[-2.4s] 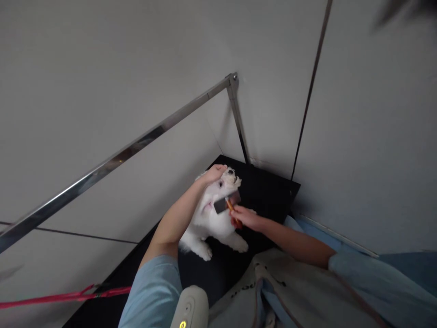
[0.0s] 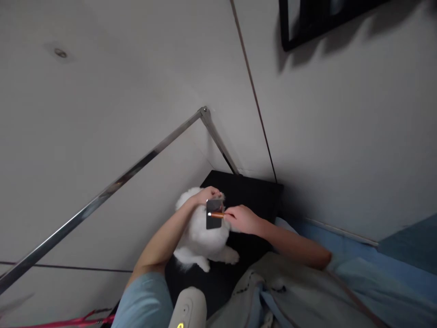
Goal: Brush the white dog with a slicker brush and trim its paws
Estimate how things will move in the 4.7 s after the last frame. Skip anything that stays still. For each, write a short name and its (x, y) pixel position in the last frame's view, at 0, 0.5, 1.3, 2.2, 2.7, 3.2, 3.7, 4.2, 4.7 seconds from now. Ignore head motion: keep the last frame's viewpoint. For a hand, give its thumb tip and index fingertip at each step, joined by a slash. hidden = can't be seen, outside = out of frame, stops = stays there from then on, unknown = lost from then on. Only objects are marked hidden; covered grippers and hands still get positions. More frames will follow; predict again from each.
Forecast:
slicker brush with orange handle: (216, 214) (236, 221) (232, 233) (208, 237) (209, 219) (214, 232) (217, 206) (215, 206) (208, 213)
small white dog: (202, 232) (209, 234) (206, 233) (193, 228) (193, 233) (194, 234) (199, 236) stops
left hand: (222, 199)/(217, 202) (228, 203)/(222, 206) (225, 200)/(216, 204) (208, 193)/(199, 201) stops
right hand: (230, 218)/(231, 224) (239, 224)/(245, 236) (233, 228)/(238, 238) (204, 236)/(209, 241) (204, 238)/(210, 242) (220, 247)/(218, 238) (223, 214)/(223, 213) (220, 212)/(220, 212) (216, 216)/(218, 216)

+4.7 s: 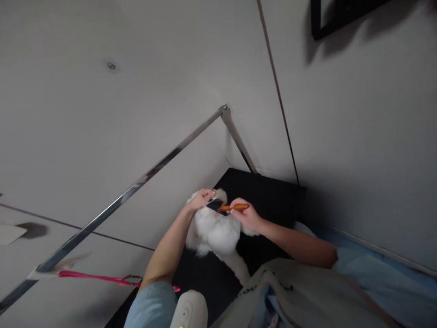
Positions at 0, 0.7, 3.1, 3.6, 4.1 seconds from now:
slicker brush with orange handle: (223, 208) (217, 228) hidden (197, 198) (185, 216)
small white dog: (216, 230) (210, 228) (201, 223) (200, 224) hidden
left hand: (216, 193)/(210, 201) (216, 195)/(207, 203) (208, 228)/(206, 230) (190, 221)/(190, 218) unknown
right hand: (230, 212)/(232, 212) (219, 243)/(216, 246) unknown

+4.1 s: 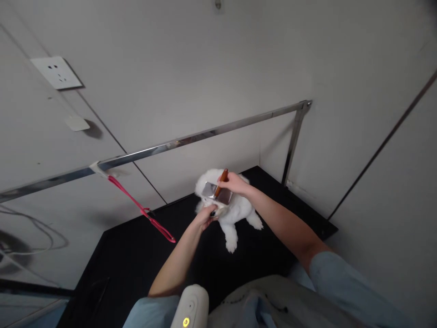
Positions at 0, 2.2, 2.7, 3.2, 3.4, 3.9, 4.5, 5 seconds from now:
slicker brush with orange handle: (218, 189) (260, 234) (267, 231) (201, 195) (206, 204) (214, 197) (225, 207) (212, 228)
small white dog: hidden hidden (226, 209) (227, 220) (228, 223) (203, 214) (203, 210) (194, 211)
right hand: (221, 178)/(223, 177) (264, 229)/(264, 227) (277, 232)/(269, 233) (210, 196)/(208, 201) (219, 210)/(215, 213) (219, 212)/(211, 210) (218, 223)/(221, 229) (227, 247)/(219, 250)

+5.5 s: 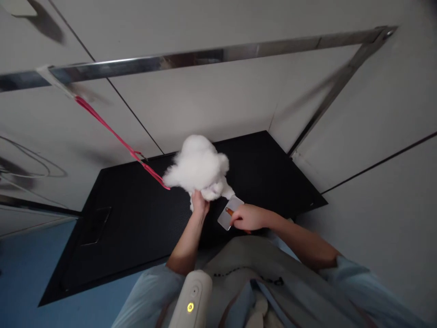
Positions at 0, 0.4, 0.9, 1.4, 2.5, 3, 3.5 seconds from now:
slicker brush with orange handle: (231, 213) (219, 194) (226, 213) (221, 211) (228, 190) (212, 184) (221, 192)
small white dog: (194, 165) (198, 166) (200, 171) (201, 173) hidden hidden (196, 172)
right hand: (232, 216)/(224, 220) (228, 215)/(223, 217) (228, 218)/(222, 221) (232, 221)/(223, 225) (230, 192)/(231, 192) (207, 186)/(208, 176) (219, 193)/(220, 181)

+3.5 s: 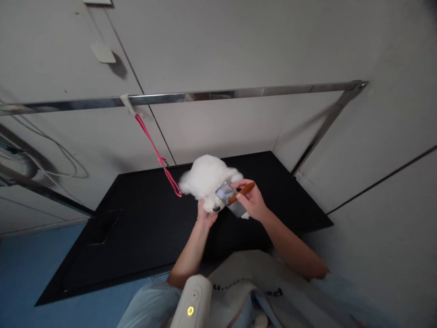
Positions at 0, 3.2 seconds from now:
slicker brush with orange handle: (233, 197) (227, 211)
left hand: (208, 194)/(213, 194) (217, 198)/(220, 197)

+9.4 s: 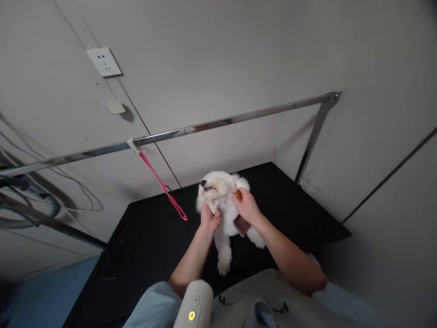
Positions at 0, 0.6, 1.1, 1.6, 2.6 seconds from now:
slicker brush with orange handle: (240, 215) (247, 195) (265, 186) (243, 217) (243, 194)
small white dog: (224, 205) (226, 199) (234, 195) (233, 187) (234, 182)
right hand: (232, 193)/(234, 191) (234, 195)/(237, 201) (251, 188)/(254, 192) (252, 219)/(248, 227) (238, 203)/(237, 207)

